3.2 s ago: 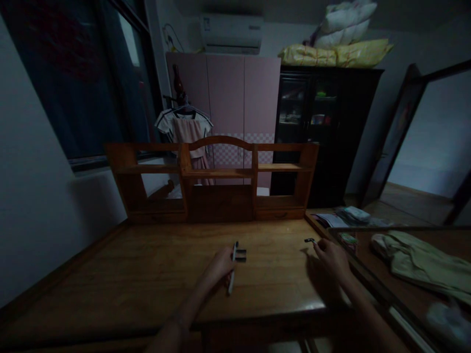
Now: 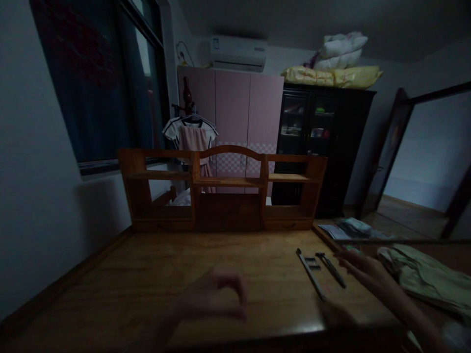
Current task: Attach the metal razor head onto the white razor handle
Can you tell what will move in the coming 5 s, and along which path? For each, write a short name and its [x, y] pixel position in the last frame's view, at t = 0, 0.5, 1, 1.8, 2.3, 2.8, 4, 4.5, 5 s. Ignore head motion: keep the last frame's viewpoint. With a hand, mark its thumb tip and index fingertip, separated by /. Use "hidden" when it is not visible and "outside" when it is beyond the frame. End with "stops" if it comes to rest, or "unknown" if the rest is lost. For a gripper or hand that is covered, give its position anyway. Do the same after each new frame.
white toothbrush-like handle: [311, 275] [311, 275] [251, 285] [231, 334] [214, 281] [195, 282] hidden hidden hidden
metal and dark razor handle: [333, 272] [322, 264] [294, 258] [253, 249] [254, 242] hidden [240, 247] stops
small tray of razor cartridges: [313, 263] [313, 263] [245, 258] [231, 258] stops
small dark razor head: [320, 255] [311, 253] [286, 245] [247, 232] [248, 233] hidden [231, 240] stops
right hand: [343, 264]/[337, 262] [320, 261]/[315, 255] [250, 258]/[252, 255] [251, 241]/[250, 236] [253, 243]/[251, 237] unknown

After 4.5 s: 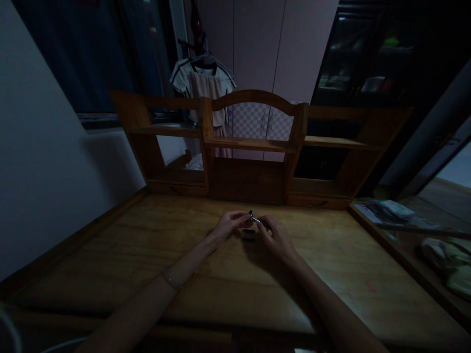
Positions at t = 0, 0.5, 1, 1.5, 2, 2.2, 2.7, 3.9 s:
metal and dark razor handle: [261, 225] [261, 226] [264, 227] [273, 219] [277, 217] [277, 218] [278, 217] hidden
small dark razor head: [250, 215] [250, 217] [252, 220] [252, 226] [252, 231] stops
left hand: [248, 216]/[251, 216] [248, 215]/[252, 218] [250, 219]/[254, 220] [252, 224]/[251, 225] [251, 231]/[250, 232] [251, 231]/[251, 230] [250, 232]/[252, 227] [243, 214]/[247, 203]
right hand: [260, 223]/[256, 223] [260, 224]/[257, 227] [260, 224]/[261, 230] [269, 216]/[268, 223] [274, 213]/[272, 223] stops

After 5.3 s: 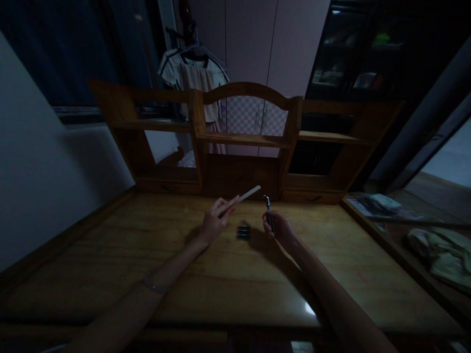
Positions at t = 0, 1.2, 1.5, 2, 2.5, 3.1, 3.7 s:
right hand: [268, 212]/[265, 220] [267, 209]/[259, 215] [264, 213]/[260, 218] [263, 212]/[259, 219] [264, 212]/[259, 211] unknown

